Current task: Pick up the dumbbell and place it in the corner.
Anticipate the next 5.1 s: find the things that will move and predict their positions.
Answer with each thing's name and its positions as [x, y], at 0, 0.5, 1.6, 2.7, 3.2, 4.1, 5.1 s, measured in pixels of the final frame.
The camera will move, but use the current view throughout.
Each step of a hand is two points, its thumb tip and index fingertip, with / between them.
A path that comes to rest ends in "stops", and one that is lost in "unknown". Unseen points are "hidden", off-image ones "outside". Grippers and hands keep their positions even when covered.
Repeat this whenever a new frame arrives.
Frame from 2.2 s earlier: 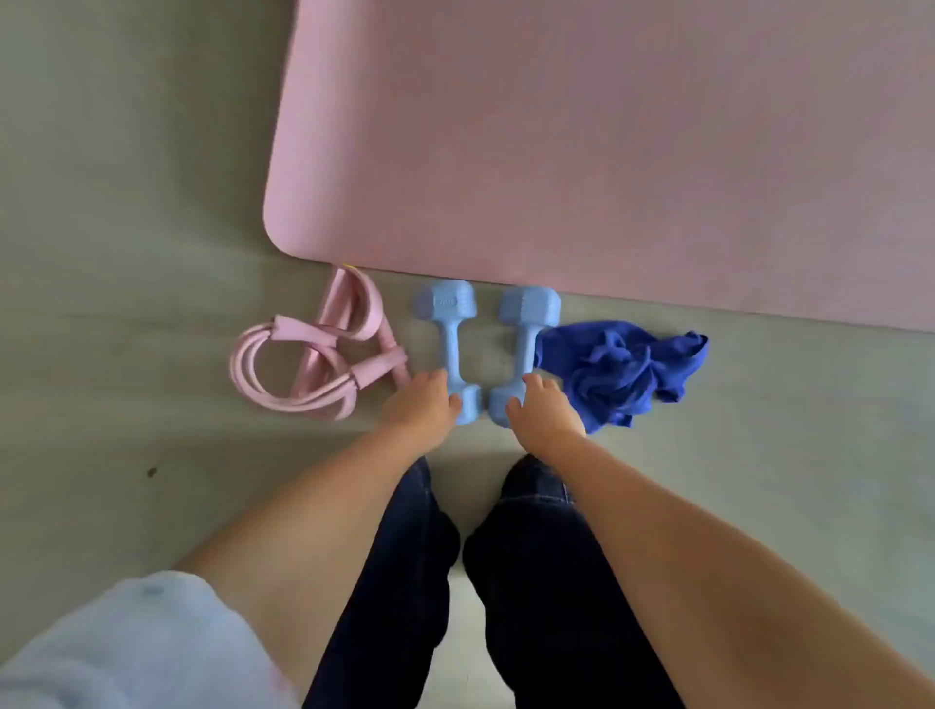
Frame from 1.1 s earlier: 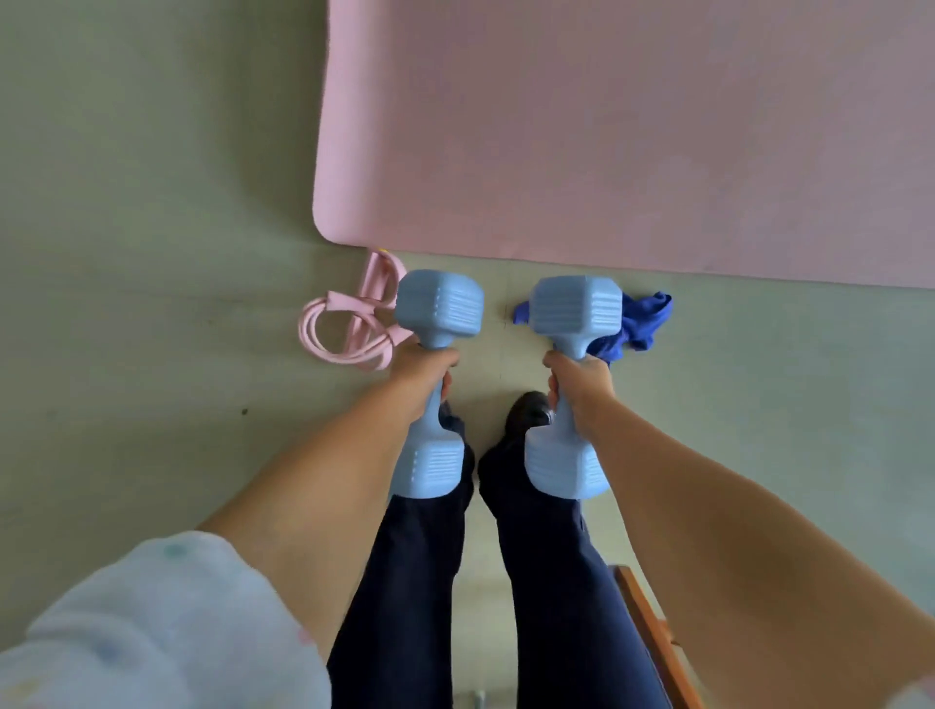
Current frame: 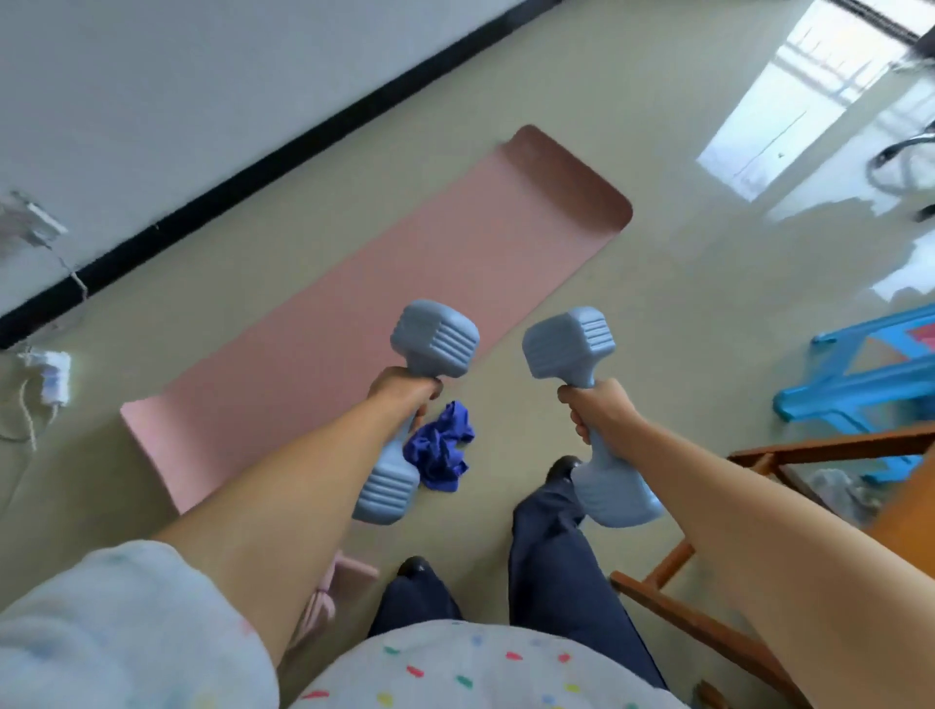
light blue dumbbell: [412, 412] [609, 267] outside outside outside [737, 5] [740, 28]
light blue dumbbell: [593, 417] [839, 255] outside outside outside outside [778, 1]
left hand: [433, 396]/[431, 394] [648, 251]/[650, 248] outside outside outside outside outside
right hand: [564, 401]/[575, 406] [797, 248]/[811, 249] outside outside outside outside [772, 2]/outside

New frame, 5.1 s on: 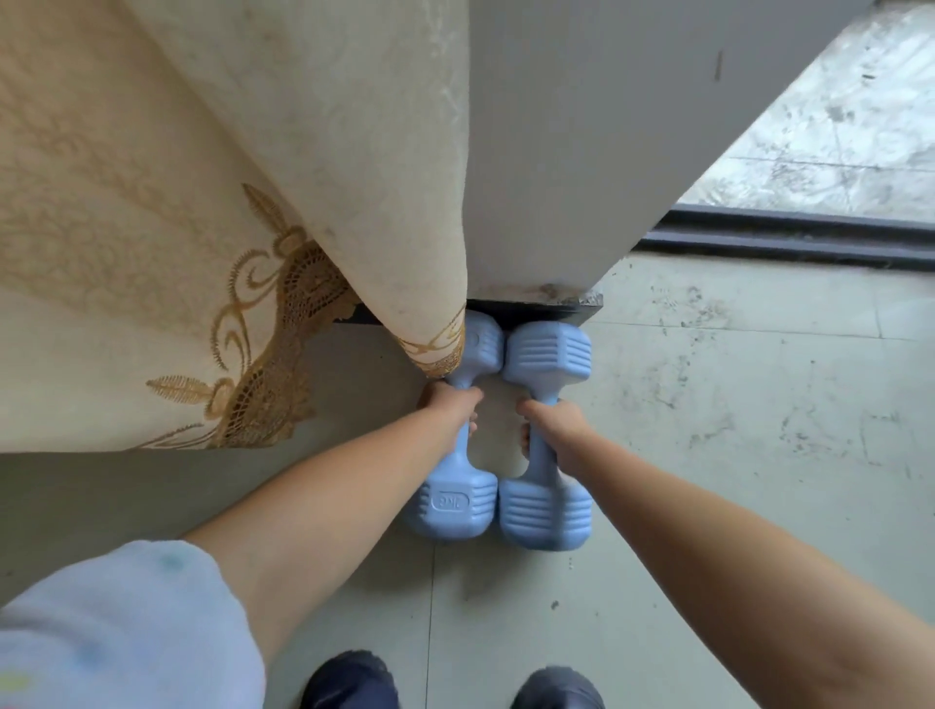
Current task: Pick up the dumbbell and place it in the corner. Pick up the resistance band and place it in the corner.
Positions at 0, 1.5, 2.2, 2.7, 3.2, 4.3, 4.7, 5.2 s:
light blue dumbbell: [459, 424] [480, 431] [480, 431] hidden hidden hidden hidden hidden

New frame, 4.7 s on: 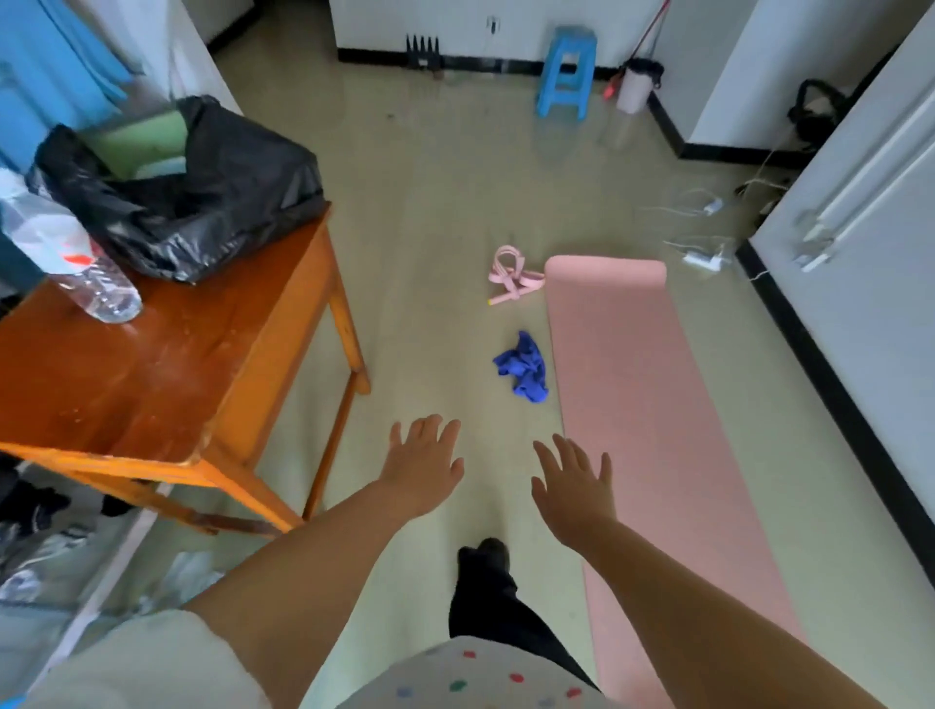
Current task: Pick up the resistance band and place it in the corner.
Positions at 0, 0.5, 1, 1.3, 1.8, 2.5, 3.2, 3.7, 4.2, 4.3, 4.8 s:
pink pedal resistance band: [513, 276] [513, 276] [513, 276] [513, 276] [513, 276] [513, 276] [512, 247] [534, 148] [535, 141] [536, 148] [516, 221]
left hand: [459, 451]/[455, 413] [464, 271]/[458, 258] [479, 156]/[478, 153] [494, 128]/[494, 128] [504, 137]/[511, 141] [507, 260]/[507, 261] [500, 244]/[497, 243] [518, 145]/[513, 147] [521, 136]/[519, 138] [521, 140]/[522, 146] [505, 209]/[506, 215]
right hand: [537, 472]/[539, 435] [521, 280]/[521, 269] [516, 178]/[522, 174] [531, 150]/[537, 148] [532, 168]/[542, 176] [500, 280]/[512, 287] [506, 259]/[508, 266] [527, 160]/[531, 169] [498, 150]/[497, 158] [492, 156]/[491, 165] [451, 225]/[445, 234]

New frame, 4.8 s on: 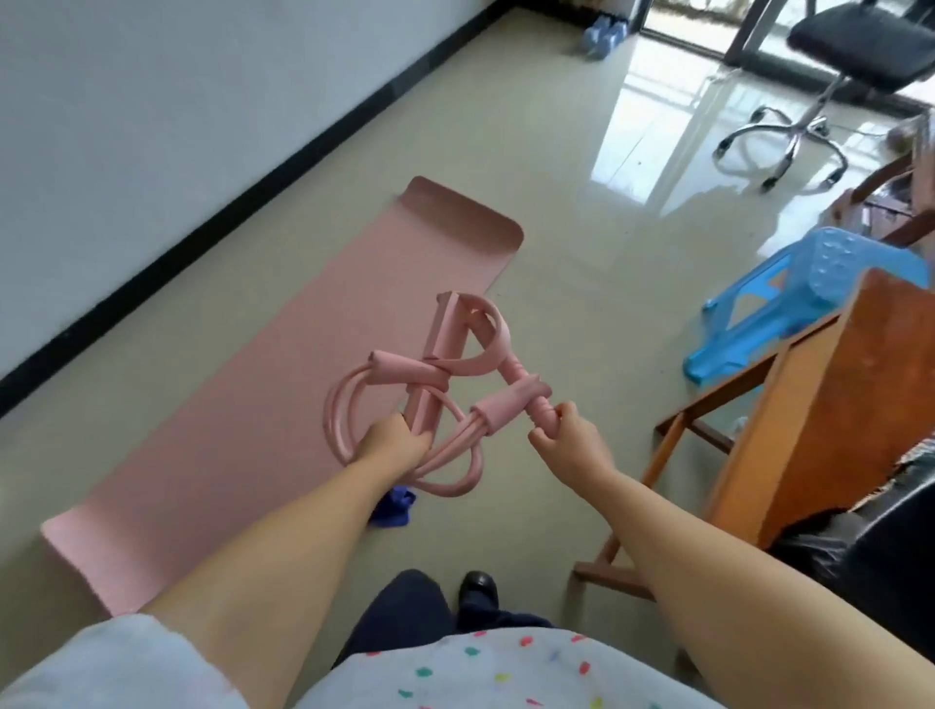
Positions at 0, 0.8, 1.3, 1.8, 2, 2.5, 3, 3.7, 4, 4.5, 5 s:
pink pedal resistance band: [434, 392] [605, 152] [619, 58] outside outside outside outside [546, 25] [555, 57] stops
left hand: [430, 426]/[420, 438] [601, 150]/[593, 160] [633, 41]/[626, 55] outside outside outside outside outside [555, 31]/[552, 37] [554, 17]/[554, 22] outside
right hand: [539, 431]/[551, 428] [679, 160]/[684, 166] [696, 39]/[701, 39] outside outside outside outside outside/[565, 1] [571, 26]/[566, 37] [567, 28]/[568, 35] outside

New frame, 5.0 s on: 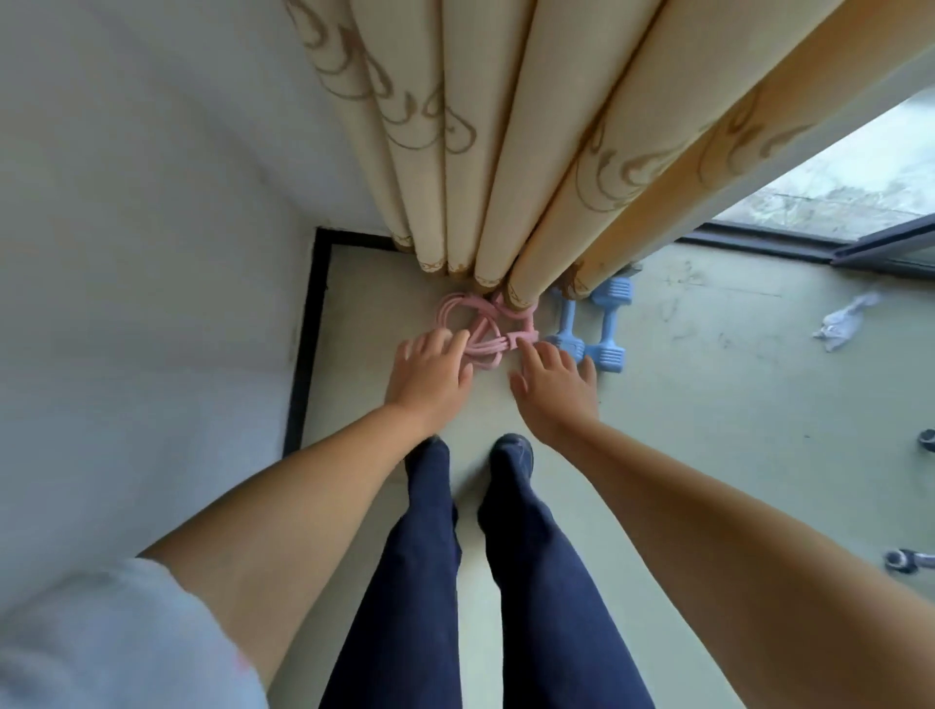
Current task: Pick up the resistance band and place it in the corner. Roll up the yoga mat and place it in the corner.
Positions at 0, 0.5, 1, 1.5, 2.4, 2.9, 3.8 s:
left hand: [466, 359]/[461, 326] [379, 441]/[340, 363] outside/[370, 702] outside outside outside outside
right hand: [514, 366]/[522, 330] [464, 410]/[455, 324] [439, 606]/[345, 570] outside outside outside outside

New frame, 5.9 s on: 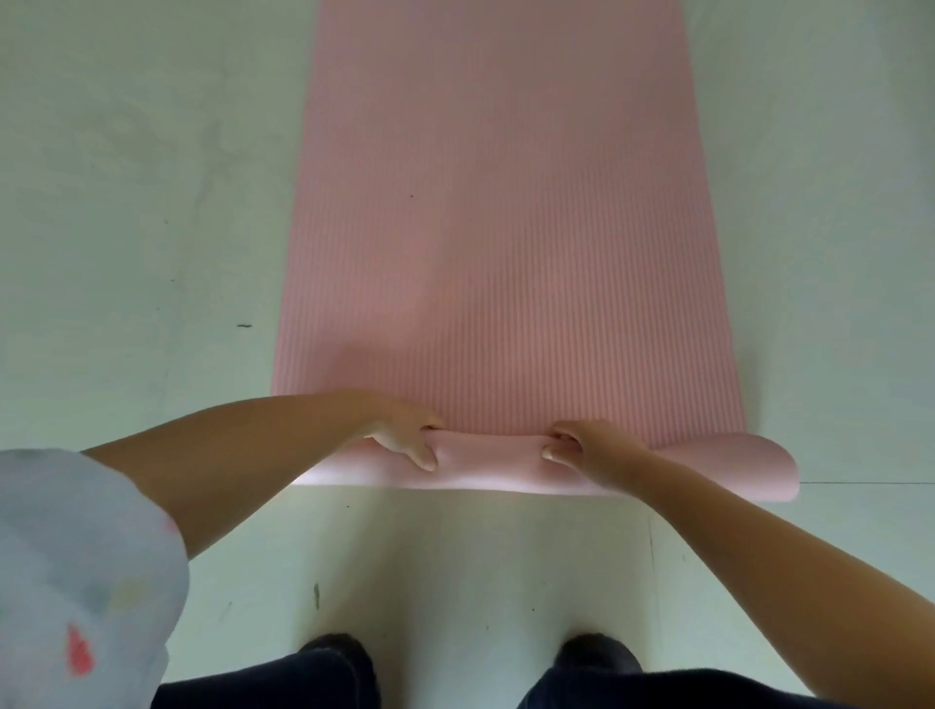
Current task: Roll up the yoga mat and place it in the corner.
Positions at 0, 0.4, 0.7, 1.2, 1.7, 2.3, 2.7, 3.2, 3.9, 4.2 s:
pink yoga mat: [504, 270] [505, 275] [502, 261] [505, 228] [506, 211] [537, 154] [539, 109] [510, 90] [499, 48] [493, 41]
right hand: [543, 445]/[547, 444] [539, 434]/[544, 430] [538, 492]/[525, 448] [560, 394]/[512, 381] [570, 431]/[553, 369] [584, 370]/[555, 307] [607, 327]/[556, 267] [604, 304]/[554, 251] [564, 306]/[524, 224] [545, 195]/[521, 150]

